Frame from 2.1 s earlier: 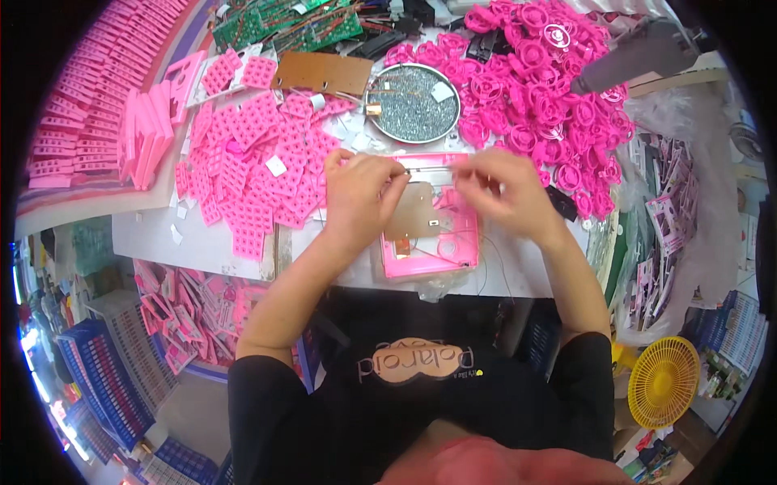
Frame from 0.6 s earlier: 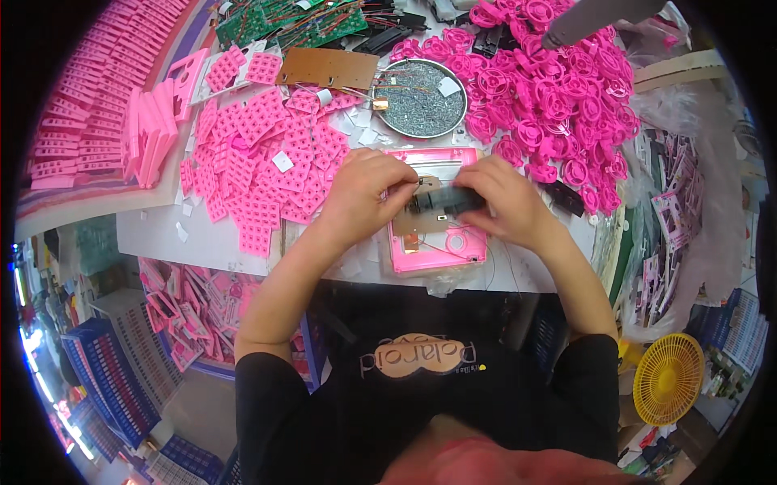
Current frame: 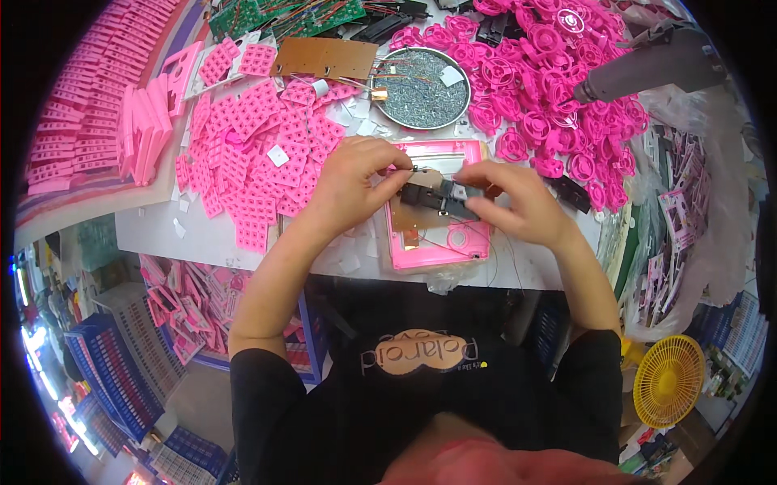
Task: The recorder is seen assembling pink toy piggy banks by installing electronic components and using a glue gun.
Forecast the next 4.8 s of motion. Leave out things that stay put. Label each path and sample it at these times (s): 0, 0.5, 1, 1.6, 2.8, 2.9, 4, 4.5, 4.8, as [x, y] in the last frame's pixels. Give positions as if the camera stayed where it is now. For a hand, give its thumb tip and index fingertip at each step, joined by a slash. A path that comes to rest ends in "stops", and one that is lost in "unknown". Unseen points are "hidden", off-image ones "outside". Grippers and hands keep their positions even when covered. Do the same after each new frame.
black plastic motor mechanism: [443, 199] [437, 194] [427, 202] [422, 203] [440, 194] [440, 194] [440, 194] [435, 198] [431, 198]
gray electric screwdriver: [649, 65] [649, 65] [649, 65] [649, 65] [649, 65] [649, 65] [626, 254] [605, 227] [572, 224]
left hand: [403, 176]/[404, 169] [416, 183]/[420, 173] [418, 186]/[416, 175] [420, 186]/[416, 180] [422, 167]/[418, 161] [421, 131]/[416, 123] [438, 221]/[436, 211] [426, 219]/[419, 188] [425, 223]/[420, 186]
right hand: [467, 209]/[464, 178] [452, 209]/[445, 177] [453, 211]/[442, 192] [449, 221]/[442, 197] [491, 192]/[483, 150] [536, 144]/[544, 103] [525, 283]/[530, 216] [494, 230]/[503, 179] [468, 221]/[477, 173]

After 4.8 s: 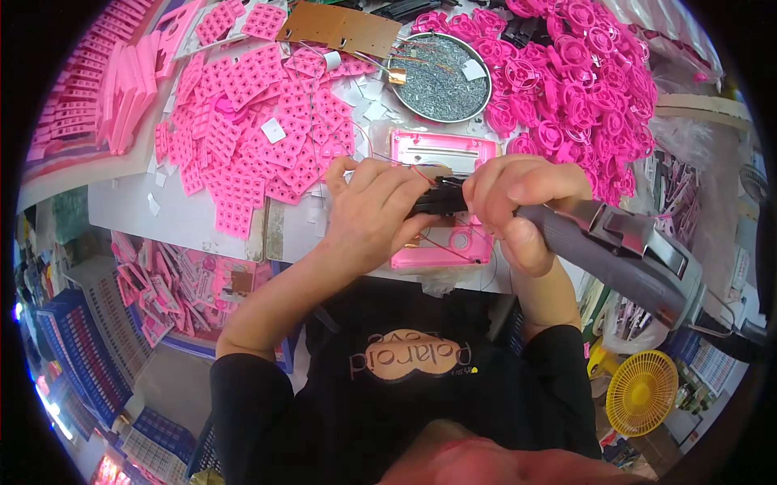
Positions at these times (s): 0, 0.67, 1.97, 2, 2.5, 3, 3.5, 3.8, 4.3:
black plastic motor mechanism: [443, 196] [439, 197] [450, 155] [449, 156] [457, 152] stops
gray electric screwdriver: [613, 257] [584, 283] [663, 21] [663, 21] [663, 21] [625, 49] [666, 214] [636, 159] [561, 91]
left hand: [427, 220]/[430, 182] [430, 219]/[431, 189] [424, 207]/[423, 157] [425, 207]/[423, 158] [427, 126]/[413, 111] [450, 88]/[436, 83] [460, 183]/[460, 174] [451, 167]/[452, 144] [449, 165]/[451, 142]
right hand: [505, 237]/[519, 184] [463, 242]/[480, 210] [474, 155]/[482, 131] [472, 170]/[477, 143] [553, 137]/[581, 111] [575, 48]/[557, 19] [582, 199]/[583, 140] [540, 130]/[552, 102] [479, 116]/[480, 90]

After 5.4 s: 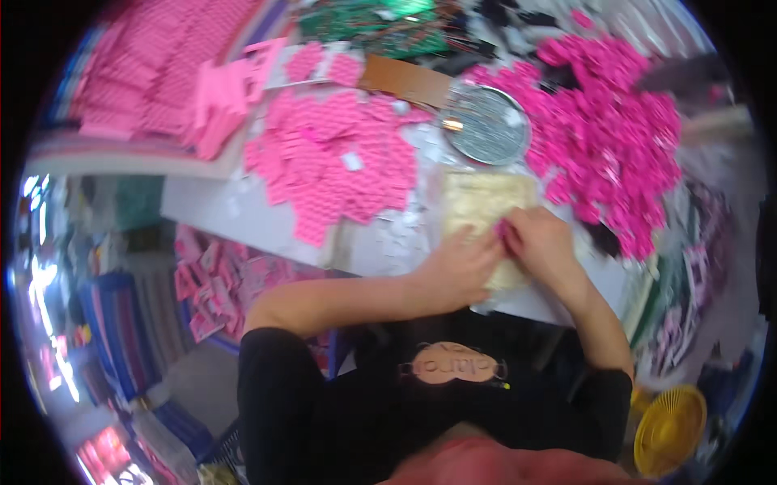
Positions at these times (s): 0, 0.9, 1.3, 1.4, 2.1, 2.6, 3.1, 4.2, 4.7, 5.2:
pink piggy bank door panel: hidden [158, 85] [356, 186] [441, 224] [485, 190] [477, 196] [473, 216] [467, 219] [475, 221] [453, 204]
Hello Kitty printed faceplate: hidden [711, 272] [700, 269] [703, 261] [559, 237] [481, 227] [484, 236] [479, 247] [498, 239] [479, 223]
left hand: [480, 294]/[501, 256] [214, 83]/[192, 83] [372, 200]/[378, 163] [398, 211]/[403, 171] [437, 236]/[446, 209] [427, 231]/[379, 174] [444, 245]/[405, 171] [451, 255]/[406, 185] [443, 218]/[413, 168] [376, 167]/[398, 162]
right hand: [510, 232]/[515, 227] [504, 236]/[510, 220] [686, 276]/[692, 265] [696, 275]/[701, 264] [462, 301]/[482, 222] [490, 237]/[495, 190] [484, 259]/[479, 205] [469, 288]/[472, 205] [497, 266]/[472, 206] [488, 275]/[477, 231]

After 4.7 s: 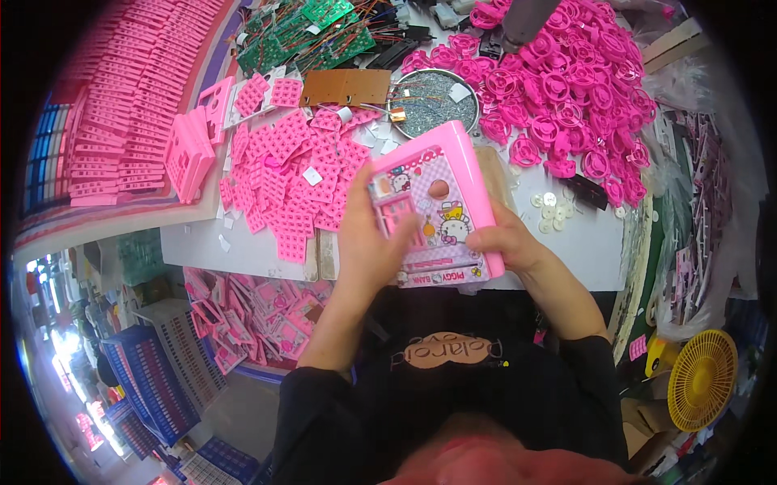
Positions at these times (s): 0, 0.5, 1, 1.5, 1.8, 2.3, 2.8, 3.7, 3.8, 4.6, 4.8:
pink piggy bank door panel: [435, 204] [409, 193] [409, 180] [424, 182] [425, 189] [457, 213] [451, 208] stops
Hello Kitty printed faceplate: [427, 218] [407, 207] [395, 197] [404, 198] [413, 209] hidden hidden hidden hidden hidden hidden
left hand: [405, 209]/[367, 168] [329, 177]/[351, 166] [328, 157]/[370, 163] [331, 175]/[368, 190] [346, 164]/[374, 164] [401, 265]/[434, 238] [455, 268]/[467, 224] [474, 275]/[476, 262] [470, 265]/[472, 251] [452, 226]/[452, 205] [436, 124]/[432, 119]
right hand: [462, 244]/[428, 190] [461, 255]/[443, 213] [453, 247]/[444, 212] [456, 257]/[447, 217] [473, 252]/[461, 214] [490, 216]/[476, 169] [553, 194]/[557, 182] [487, 254]/[491, 245] [488, 246]/[491, 238] [484, 212]/[485, 203] [483, 210]/[485, 201]

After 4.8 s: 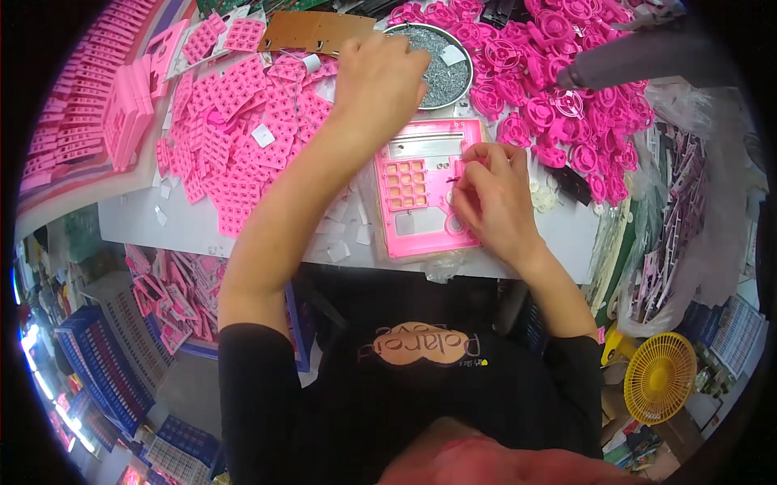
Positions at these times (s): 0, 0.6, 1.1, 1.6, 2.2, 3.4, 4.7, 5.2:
gray electric screwdriver: [649, 58] [618, 43] [644, 229] [585, 208] [663, 176] hidden [653, 84] [653, 84]
brown circuit board with wires: [288, 32] [288, 32] [288, 32] [288, 32] [288, 32] [288, 32] [300, 17] [199, 8]
brown circuit board with wires: [345, 30] [345, 30] [345, 30] [345, 30] [345, 30] [345, 30] [345, 30] outside
left hand: [422, 86]/[417, 79] [446, 131]/[433, 127] [454, 219]/[454, 210] [444, 220]/[443, 207] [329, 186]/[331, 166] [340, 229]/[348, 215] [311, 18]/[278, 8] [170, 1]/outside
right hand: [462, 189]/[468, 180] [551, 43]/[543, 2] [529, 250]/[553, 180] [470, 198]/[484, 177] [576, 174]/[587, 125] [422, 200]/[413, 177] [413, 261]/[396, 194] [416, 257]/[397, 197]

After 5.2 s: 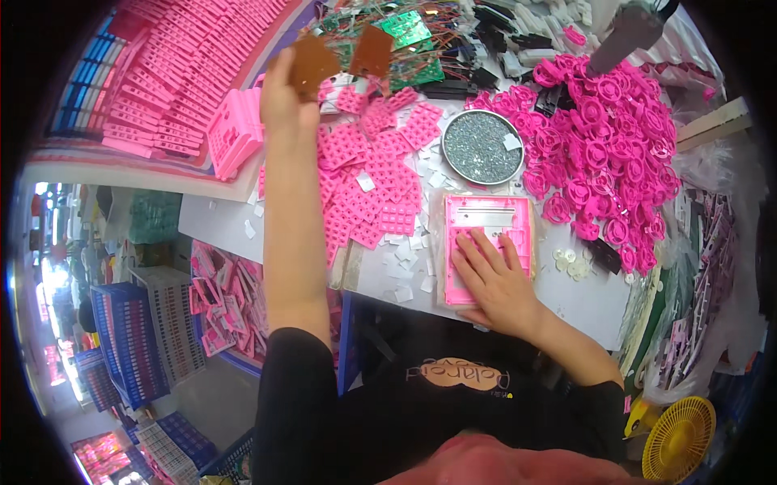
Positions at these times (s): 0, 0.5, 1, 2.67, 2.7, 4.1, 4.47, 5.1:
brown circuit board with wires: [313, 64] [262, 46] [422, 237] [468, 282] [472, 285] [469, 245] stops
brown circuit board with wires: [371, 52] [358, 90] [349, 95] stops
left hand: [292, 51]/[295, 43] [238, 50]/[250, 42] [415, 254]/[429, 225] [454, 285]/[469, 271] [458, 288]/[473, 276] [461, 308]/[466, 267] [460, 300]/[468, 266] [486, 127]/[472, 128]
right hand: [466, 309]/[458, 256] [471, 282]/[459, 250] [465, 215]/[445, 210] [521, 306]/[518, 276] [514, 305]/[509, 273] [493, 244]/[498, 194] [479, 284]/[476, 248] [481, 284]/[472, 249]

